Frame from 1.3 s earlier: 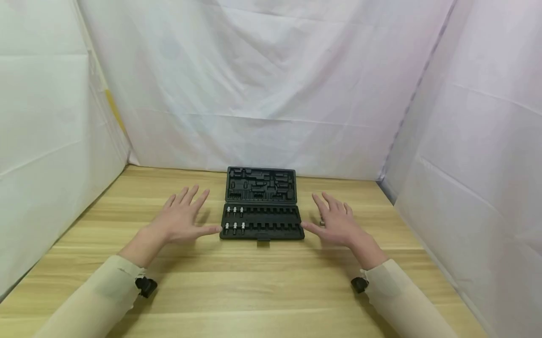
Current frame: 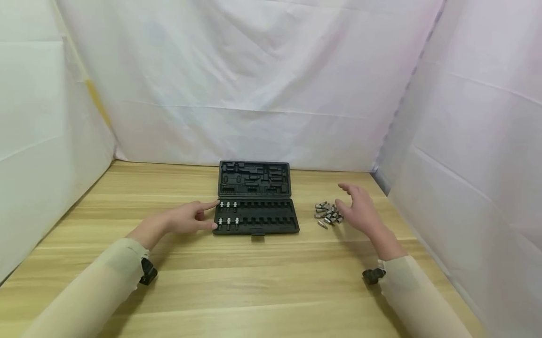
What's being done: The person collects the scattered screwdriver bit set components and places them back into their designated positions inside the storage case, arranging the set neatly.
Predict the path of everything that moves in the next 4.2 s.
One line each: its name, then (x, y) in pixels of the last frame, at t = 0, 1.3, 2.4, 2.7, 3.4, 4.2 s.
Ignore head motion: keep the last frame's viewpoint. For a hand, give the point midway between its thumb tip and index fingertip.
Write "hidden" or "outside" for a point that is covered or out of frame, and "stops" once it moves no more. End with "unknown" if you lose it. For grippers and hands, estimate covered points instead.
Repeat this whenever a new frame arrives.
silver screwdriver bit socket: hidden (341, 222) (315, 203) (302, 200) (274, 197) (255, 197)
right hand: (341, 194) (343, 224) (315, 203) (302, 198) (274, 196) (254, 197)

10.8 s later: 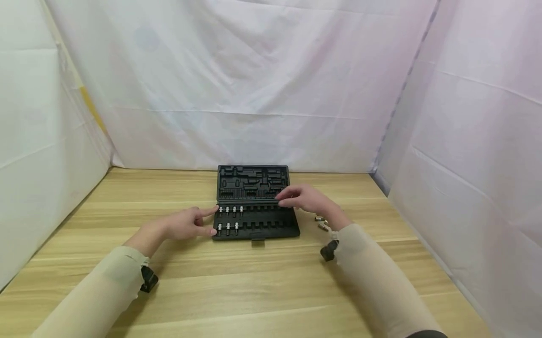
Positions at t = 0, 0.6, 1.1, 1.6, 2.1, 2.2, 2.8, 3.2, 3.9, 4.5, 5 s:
silver screwdriver bit socket: (323, 227) (323, 227) (322, 227) (323, 227) (323, 228) (322, 228) (308, 211) (294, 209) (273, 201) (260, 200) (252, 203)
right hand: (278, 202) (315, 220) (324, 228) (323, 229) (324, 232) (324, 233) (309, 215) (294, 209) (272, 201) (258, 200) (251, 204)

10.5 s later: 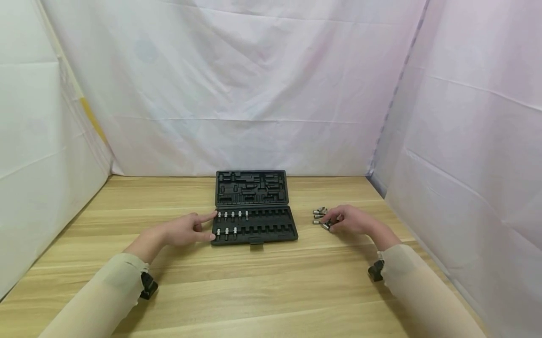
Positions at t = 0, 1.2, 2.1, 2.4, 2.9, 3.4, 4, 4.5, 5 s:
silver screwdriver bit socket: (327, 227) (332, 234) (287, 213) (277, 211) (263, 208) (255, 210) (254, 213) stops
right hand: (328, 229) (334, 238) (287, 214) (276, 211) (263, 208) (254, 211) stops

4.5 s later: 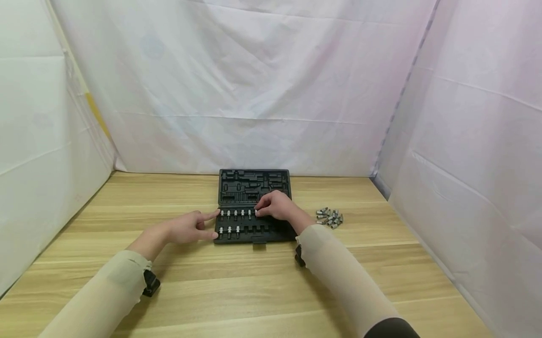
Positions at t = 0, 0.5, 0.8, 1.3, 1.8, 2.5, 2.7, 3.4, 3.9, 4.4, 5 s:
silver screwdriver bit socket: hidden hidden hidden hidden hidden hidden (333, 225) (333, 225) (335, 226) (334, 229) (322, 216)
right hand: (255, 213) (255, 214) (255, 214) (256, 213) (256, 213) (278, 203) (292, 203) (333, 224) (337, 229) (337, 232) (324, 219)

